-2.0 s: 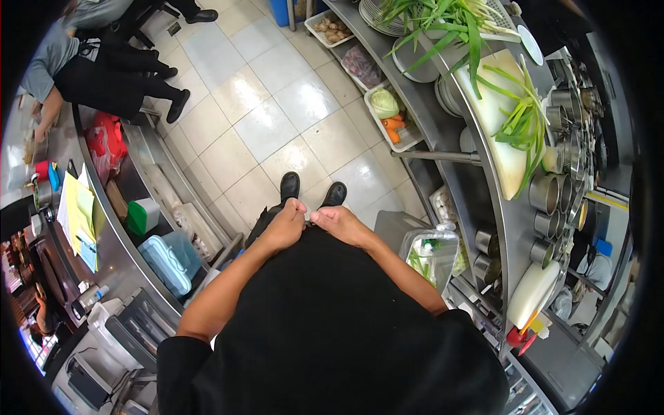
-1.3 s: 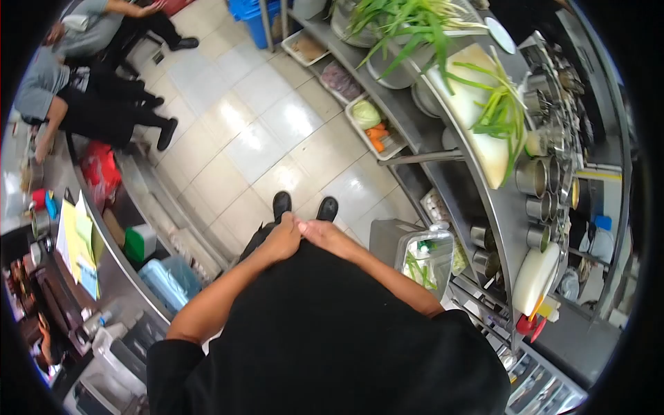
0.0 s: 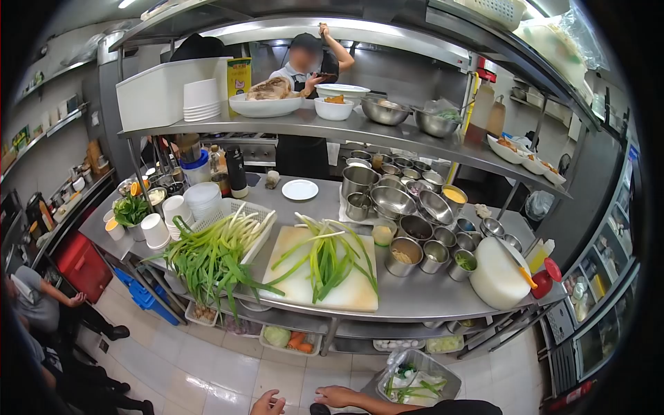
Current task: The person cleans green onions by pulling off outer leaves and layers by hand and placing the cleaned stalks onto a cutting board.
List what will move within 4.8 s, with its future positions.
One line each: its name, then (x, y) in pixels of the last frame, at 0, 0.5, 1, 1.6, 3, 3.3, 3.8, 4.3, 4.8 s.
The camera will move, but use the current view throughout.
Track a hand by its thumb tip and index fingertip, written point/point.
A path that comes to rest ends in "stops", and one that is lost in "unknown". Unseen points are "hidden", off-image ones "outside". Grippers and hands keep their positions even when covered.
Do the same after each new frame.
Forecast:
long curved green onion: hidden hidden hidden hidden (227, 217) (225, 198) (302, 208) (470, 325) (478, 361)
trimmed green onion: (296, 247) (296, 247) (305, 252) (319, 255) hidden hidden hidden hidden hidden
left hand: (282, 400)/(279, 393) (193, 291)/(189, 278) (82, 236)/(71, 224) (91, 239)/(83, 230) (212, 233)/(214, 238) (204, 227)/(207, 228) (273, 216)/(280, 210) (457, 332)/(458, 329) (471, 370)/(468, 368)
right hand: (315, 399)/(316, 393) (304, 291)/(306, 291) (302, 240)/(301, 241) (305, 236)/(298, 235) (228, 206)/(227, 205) (228, 190)/(228, 189) (314, 207)/(315, 200) (480, 323)/(482, 312) (486, 364)/(484, 358)

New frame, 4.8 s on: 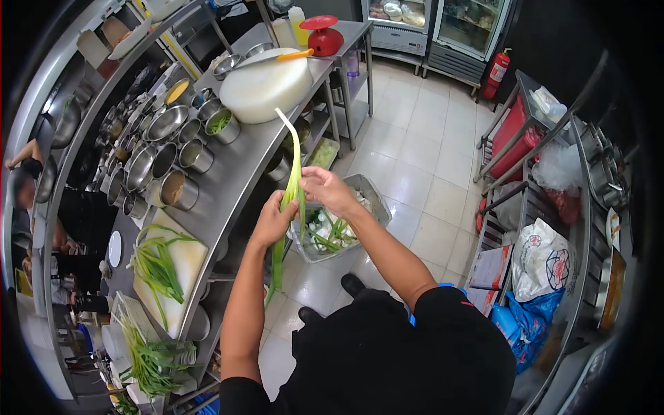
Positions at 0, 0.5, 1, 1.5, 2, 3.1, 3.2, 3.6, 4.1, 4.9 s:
long curved green onion: (294, 185) (291, 214) (262, 276) (248, 294) (278, 264) (204, 240) (207, 236) (221, 232) (238, 232) (242, 238)
thin onion outer layer: hidden (323, 182) (323, 188) (335, 210) hidden hidden hidden hidden hidden hidden
left hand: (297, 201)/(295, 200) (299, 216)/(295, 221) (269, 281)/(268, 281) (254, 299)/(256, 300) (281, 271)/(281, 269) (191, 226)/(205, 217) (195, 224)/(210, 213) (211, 223)/(219, 214) (229, 219)/(239, 218) (234, 224)/(240, 225)
right hand: (305, 178)/(300, 173) (333, 180)/(330, 177) (336, 173)/(334, 170) (336, 201)/(334, 196) (304, 212)/(304, 215) (265, 234)/(264, 238) (248, 241)/(246, 244) (242, 242)/(241, 241) (244, 235)/(254, 243) (245, 234)/(256, 238)

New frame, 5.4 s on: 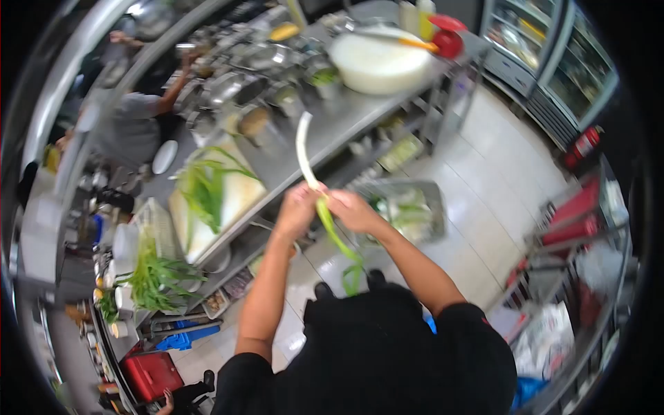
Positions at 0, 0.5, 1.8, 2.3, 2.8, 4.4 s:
long curved green onion: (321, 202) (329, 198) (273, 190) (247, 184) (218, 213) (213, 183)
left hand: (321, 189)/(326, 193) (317, 186)/(320, 190) (263, 176)/(268, 183) (230, 168)/(236, 169) (198, 196)/(205, 200) (175, 183)/(168, 187)
right hand: (329, 200)/(328, 208) (321, 196)/(321, 201) (342, 184)/(339, 188) (340, 222)/(333, 224) (349, 228)/(350, 235) (327, 242)/(329, 239)

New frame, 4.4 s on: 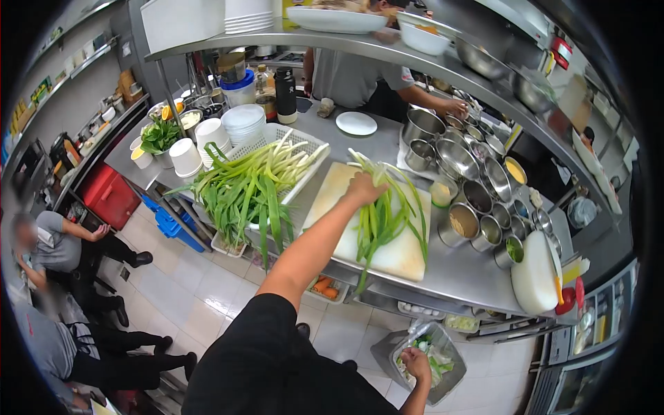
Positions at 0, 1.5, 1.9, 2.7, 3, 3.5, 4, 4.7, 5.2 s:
green onion with broad leaf: hidden hidden (300, 142) (180, 275) (162, 333) (166, 394) (211, 404) outside (321, 408)
left hand: (384, 186)/(369, 175) (244, 340)/(237, 339) (237, 319)/(233, 310) (186, 273)/(180, 254) (162, 333)/(158, 315) (167, 396)/(160, 379) (203, 398)/(210, 398) (287, 394)/(294, 399) (314, 400)/(318, 402)
right hand: (405, 353)/(406, 351) (273, 162)/(277, 163) (303, 143)/(298, 141) (186, 261)/(178, 262) (181, 320)/(175, 313) (183, 402)/(175, 393) (233, 414)/(229, 408) outside (341, 411)/(339, 409)

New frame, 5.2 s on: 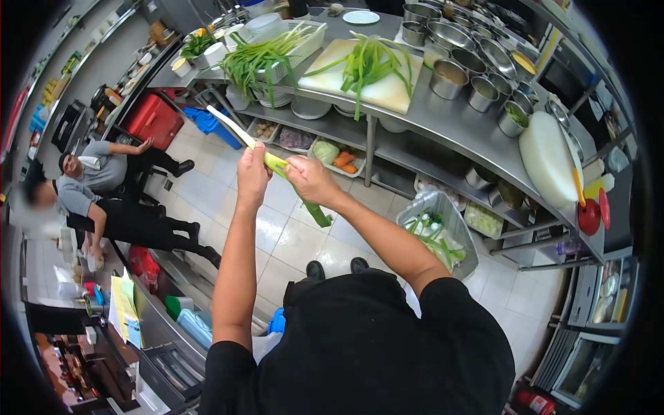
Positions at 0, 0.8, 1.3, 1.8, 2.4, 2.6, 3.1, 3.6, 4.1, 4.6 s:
green onion with broad leaf: (270, 159) (263, 156) (246, 164) (238, 167) (200, 178) (199, 197) (200, 208) (239, 190) (242, 162) (238, 174)
torn green onion leaf: hidden hidden hidden hidden hidden hidden hidden (366, 231) (438, 253) hidden
left hand: (262, 142)/(269, 153) (257, 127)/(258, 140) (229, 136)/(234, 148) (216, 137)/(222, 149) (177, 159)/(188, 175) (171, 181)/(184, 187) (163, 200)/(176, 201) (194, 174)/(206, 177) (221, 133)/(233, 133) (215, 149)/(225, 148)
right hand: (289, 170)/(291, 175) (271, 175)/(271, 179) (279, 196)/(280, 206) (279, 200)/(281, 211) (287, 221)/(292, 226) (286, 226)/(292, 231) (287, 222)/(295, 225) (377, 202)/(376, 203) (435, 243)/(438, 240) (374, 211)/(374, 206)

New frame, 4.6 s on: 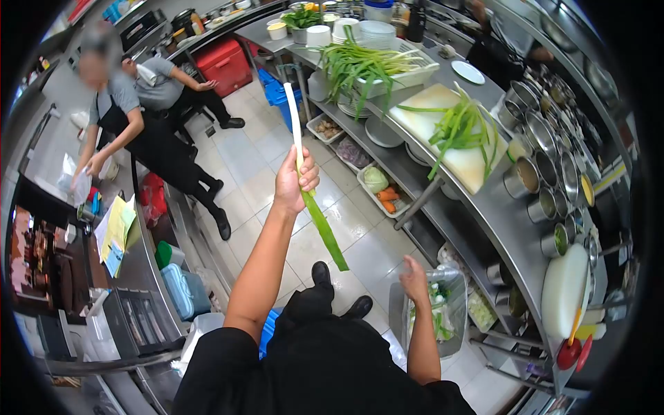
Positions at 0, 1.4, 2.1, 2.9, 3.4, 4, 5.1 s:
green onion with broad leaf: (305, 187) (364, 102) (377, 78) (396, 74) (387, 65) (413, 65) (413, 75)
left hand: (292, 147)/(304, 153) (366, 86)/(367, 78) (382, 70)/(381, 65) (400, 63)/(401, 58) (391, 48)/(394, 45) (418, 46)/(420, 45) (415, 58)/(405, 45)
right hand: (403, 271)/(405, 266) (442, 165)/(439, 163) (432, 132)/(430, 133) (450, 105)/(449, 105) (460, 121)/(458, 123) (441, 133)/(440, 132) (436, 108)/(420, 108)

